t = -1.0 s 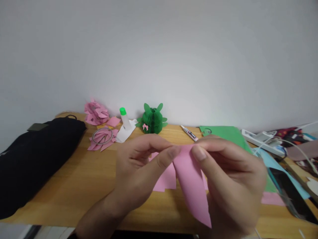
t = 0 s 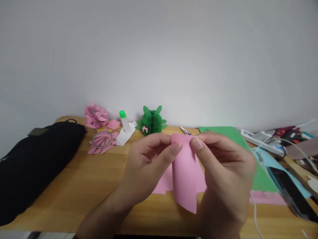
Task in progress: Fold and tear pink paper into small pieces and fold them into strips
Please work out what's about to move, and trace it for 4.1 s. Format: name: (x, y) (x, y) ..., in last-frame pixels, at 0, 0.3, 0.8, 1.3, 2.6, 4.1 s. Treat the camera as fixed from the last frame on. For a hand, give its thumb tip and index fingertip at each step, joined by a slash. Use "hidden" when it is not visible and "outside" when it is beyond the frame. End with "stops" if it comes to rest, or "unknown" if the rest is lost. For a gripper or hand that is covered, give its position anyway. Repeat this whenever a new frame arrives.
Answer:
pink paper sheet: (185, 171) (183, 167) (182, 166) (187, 162) (179, 148) (181, 151)
left hand: (181, 144)/(185, 150) (178, 144)/(181, 146) (177, 142)/(181, 149) (182, 149)/(187, 149) (172, 138)/(176, 142) (170, 150)/(173, 159)
right hand: (191, 143)/(193, 143) (193, 143)/(194, 143) (191, 145)/(192, 146) (203, 140)/(203, 142) (200, 142)/(202, 145) (201, 141)/(202, 145)

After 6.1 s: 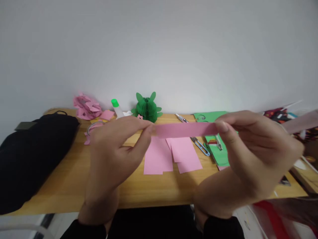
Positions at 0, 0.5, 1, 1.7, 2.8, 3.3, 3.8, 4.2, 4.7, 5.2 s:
pink paper sheet: (183, 130) (179, 154) (187, 133) (172, 149) (174, 146) hidden hidden hidden hidden hidden
pink paper sheet: (155, 156) (155, 156) (155, 156) (155, 156) (155, 156) (155, 157) (151, 151) (157, 151) (154, 121) (167, 125)
left hand: (147, 126)/(152, 129) (151, 157)/(152, 149) (152, 166)/(151, 147) (154, 165)/(150, 147) (152, 167)/(150, 149) (152, 165)/(149, 155) (149, 143)/(146, 136) (153, 152)/(162, 139) (173, 123)/(174, 122) (185, 134)/(183, 128)

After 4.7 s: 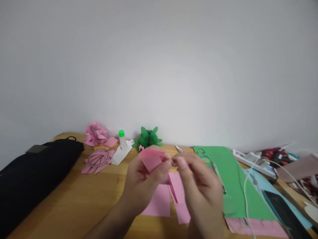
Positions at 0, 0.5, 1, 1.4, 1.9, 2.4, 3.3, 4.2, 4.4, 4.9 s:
pink paper sheet: (153, 159) (164, 163) (163, 172) (163, 173) (164, 173) (164, 173) (164, 175) (170, 178) (167, 171) (161, 162)
left hand: (169, 163)/(170, 162) (179, 172)/(177, 167) (164, 158)/(168, 153) (163, 158)/(168, 154) (164, 159)/(167, 156) (164, 159)/(168, 156) (164, 157)/(167, 155) (170, 166)/(174, 157) (168, 167)/(174, 158) (163, 161)/(168, 163)
right hand: (176, 165)/(171, 167) (174, 157)/(174, 156) (175, 156)/(174, 156) (174, 157)/(174, 156) (174, 156)/(173, 157) (174, 157)/(173, 158) (173, 159)/(171, 159) (176, 156)/(176, 155) (177, 154)/(177, 154) (173, 159)/(172, 160)

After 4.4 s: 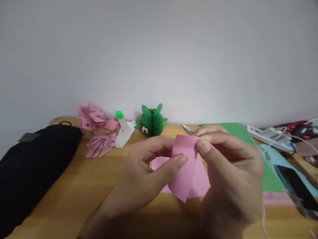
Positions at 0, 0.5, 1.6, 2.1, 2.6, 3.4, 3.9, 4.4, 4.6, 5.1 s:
pink paper sheet: (184, 167) (173, 151) (177, 149) (176, 156) (175, 154) (179, 146) (180, 145) (182, 153) (181, 167) (180, 167)
left hand: (185, 159)/(193, 148) (174, 149)/(183, 152) (166, 140)/(171, 150) (167, 143)/(172, 151) (169, 143)/(171, 148) (167, 142)/(169, 149) (163, 140)/(165, 146) (160, 151)/(167, 161) (160, 162)/(167, 175) (169, 163)/(172, 173)
right hand: (197, 141)/(200, 143) (190, 147)/(190, 150) (204, 137)/(204, 140) (203, 139)/(206, 141) (202, 139)/(204, 141) (204, 137)/(206, 139) (209, 138)/(213, 139) (216, 144)/(215, 148) (217, 158)/(211, 150) (186, 170)/(180, 172)

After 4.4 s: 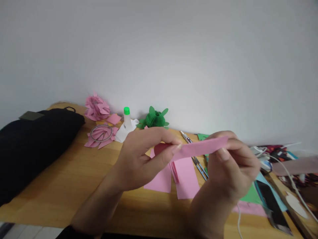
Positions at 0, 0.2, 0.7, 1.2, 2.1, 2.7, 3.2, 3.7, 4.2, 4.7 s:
pink paper sheet: (192, 149) (191, 159) (191, 159) (188, 155) (185, 154) (187, 162) (217, 178) (186, 206) (178, 174) (176, 163)
left hand: (175, 146)/(182, 153) (176, 153)/(182, 162) (182, 155)/(183, 164) (179, 154)/(183, 162) (172, 150)/(179, 155) (168, 160)/(173, 173) (165, 146)/(169, 147) (190, 211)/(186, 200) (175, 184)/(170, 186) (169, 177)/(167, 176)
right hand: (217, 147)/(217, 149) (218, 156)/(216, 150) (196, 162)/(192, 162) (201, 156)/(201, 159) (206, 150)/(202, 155) (219, 163)/(225, 175) (263, 167)/(265, 174) (230, 179)/(208, 178) (183, 171)/(182, 178) (175, 164)/(177, 167)

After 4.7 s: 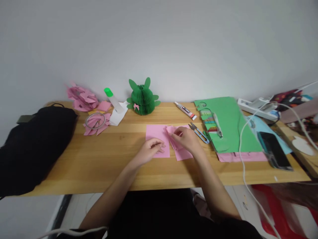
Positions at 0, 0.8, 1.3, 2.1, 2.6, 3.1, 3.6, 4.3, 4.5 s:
bunch of folded pink paper strips: (170, 137) (174, 131) (181, 132) (175, 132) (173, 133) stops
left hand: (165, 145)/(164, 145) (160, 143)/(160, 141) (173, 133)/(174, 132) (166, 136)/(170, 132) (162, 138)/(165, 137) (161, 138)/(165, 130) (164, 137)/(164, 123) (161, 139)/(164, 128) (161, 139)/(164, 126)
right hand: (171, 134)/(174, 136) (174, 134)/(175, 128) (175, 130)/(174, 130) (170, 138)/(168, 132) (170, 139)/(167, 138) (171, 139)/(168, 138) (170, 139)/(168, 139) (169, 140)/(166, 139) (169, 140)/(165, 137)

